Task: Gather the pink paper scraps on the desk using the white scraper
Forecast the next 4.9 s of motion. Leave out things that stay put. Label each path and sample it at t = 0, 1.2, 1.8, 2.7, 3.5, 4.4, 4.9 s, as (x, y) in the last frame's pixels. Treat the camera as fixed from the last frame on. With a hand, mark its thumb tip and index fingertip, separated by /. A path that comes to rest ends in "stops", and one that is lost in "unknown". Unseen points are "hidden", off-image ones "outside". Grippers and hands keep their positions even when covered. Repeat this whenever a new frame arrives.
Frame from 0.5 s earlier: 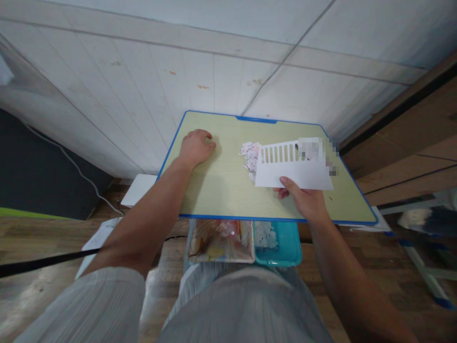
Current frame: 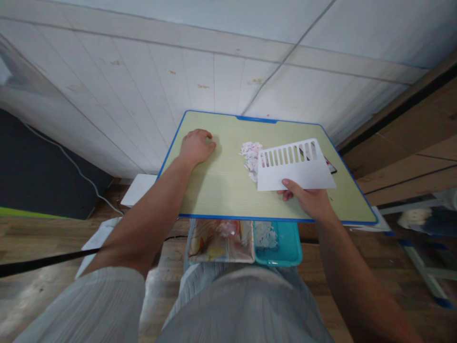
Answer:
white slotted plastic scraper: (294, 168) (298, 177) (302, 178) (308, 177) (315, 184) (309, 185) (305, 185)
right hand: (278, 177)/(284, 190) (286, 184)/(293, 199) (288, 186)/(298, 201) (294, 184)/(303, 194) (302, 189)/(310, 201) (297, 192)/(306, 200) (295, 192)/(303, 208)

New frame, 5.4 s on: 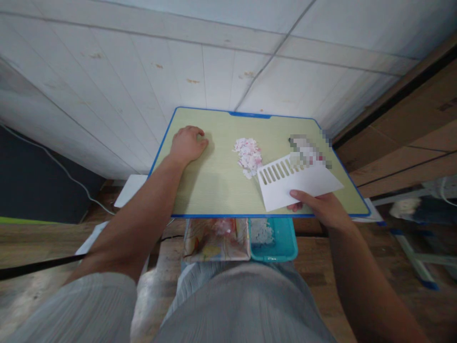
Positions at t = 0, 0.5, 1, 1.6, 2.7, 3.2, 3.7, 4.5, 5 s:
white slotted plastic scraper: (296, 182) (295, 184) (296, 181) (295, 161) (269, 144) (260, 170) (269, 151) (285, 133) (270, 149)
pile of pink paper scraps: (248, 156) (248, 156) (248, 156) (248, 156) (242, 148) (246, 154) (246, 154) (242, 156) (243, 152)
left hand: (204, 140)/(205, 136) (204, 140)/(204, 136) (204, 140)/(204, 135) (203, 138)/(204, 136) (213, 133)/(214, 130) (213, 132)/(214, 129) (213, 132)/(214, 129) (215, 133)/(216, 130) (216, 133)/(217, 131)
right hand: (287, 190)/(294, 202) (288, 193)/(293, 195) (288, 188)/(295, 199) (277, 169)/(278, 176) (251, 161)/(262, 175) (258, 188)/(269, 192) (258, 171)/(270, 179) (262, 154)/(276, 166) (253, 172)/(265, 181)

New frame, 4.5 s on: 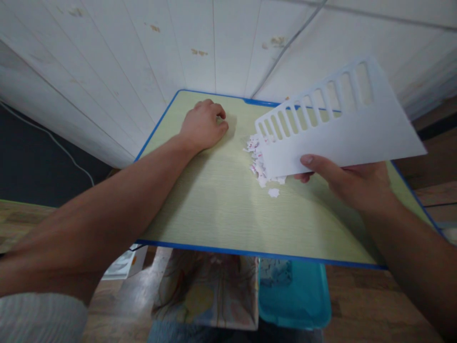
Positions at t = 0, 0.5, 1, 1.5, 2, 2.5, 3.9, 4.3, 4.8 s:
white slotted plastic scraper: (336, 128) (307, 152) (300, 168) (330, 144) (331, 139) (341, 133) (297, 193) (319, 145) (330, 137)
right hand: (291, 158)/(309, 177) (275, 185)/(290, 199) (269, 205)/(280, 221) (291, 176)/(309, 188) (291, 169)/(310, 184) (293, 167)/(313, 182) (295, 223)/(309, 225) (284, 176)/(304, 190) (291, 164)/(311, 178)

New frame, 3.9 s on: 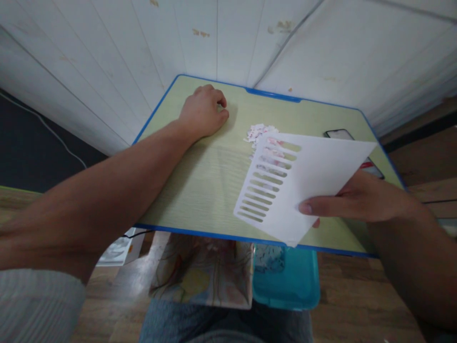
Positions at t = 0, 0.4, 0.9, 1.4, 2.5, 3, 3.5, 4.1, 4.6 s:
white slotted plastic scraper: (294, 183) (320, 135) (331, 128) (330, 127) (338, 127) (343, 125) (328, 132) (313, 150) (304, 156)
right hand: (291, 212)/(305, 213) (283, 166)/(301, 181) (291, 155)/(309, 169) (289, 154)/(309, 170) (291, 154)/(317, 169) (295, 155)/(317, 168) (289, 163)/(310, 176) (290, 180)/(307, 180) (290, 189)/(305, 183)

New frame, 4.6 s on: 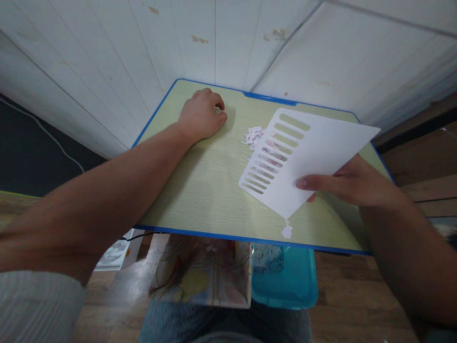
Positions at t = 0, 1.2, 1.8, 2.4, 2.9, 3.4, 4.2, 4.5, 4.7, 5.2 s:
white slotted plastic scraper: (300, 157) (313, 134) (317, 127) (260, 122) (324, 133) (323, 167) (333, 203) stops
pile of pink paper scraps: (261, 146) (261, 146) (261, 146) (260, 162) (261, 150) stops
left hand: (220, 114)/(224, 112) (220, 115)/(222, 114) (219, 115)/(221, 114) (214, 114)/(213, 113) (211, 113)/(212, 112) (212, 115)/(214, 114) (211, 113)/(213, 112) (206, 123)/(206, 119) (204, 129)/(203, 123) (204, 129)/(204, 124)
right hand: (287, 189)/(301, 184) (290, 163)/(304, 174) (289, 146)/(303, 159) (251, 137)/(255, 135) (302, 145)/(300, 156) (301, 174)/(302, 201) (314, 209)/(319, 217) (315, 209)/(317, 215) (312, 210)/(315, 217) (314, 210)/(316, 219)

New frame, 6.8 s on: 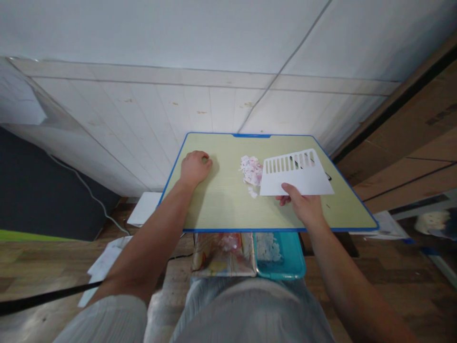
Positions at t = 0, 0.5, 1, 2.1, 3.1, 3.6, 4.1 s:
white slotted plastic scraper: (296, 175) (295, 178) (301, 181) (301, 195) (295, 183) (293, 178) (292, 177)
right hand: (277, 182)/(281, 191) (278, 186)/(281, 195) (283, 188)/(288, 199) (291, 203)/(299, 209) (279, 190)/(283, 199) (276, 186)/(281, 198) (276, 186)/(281, 196)

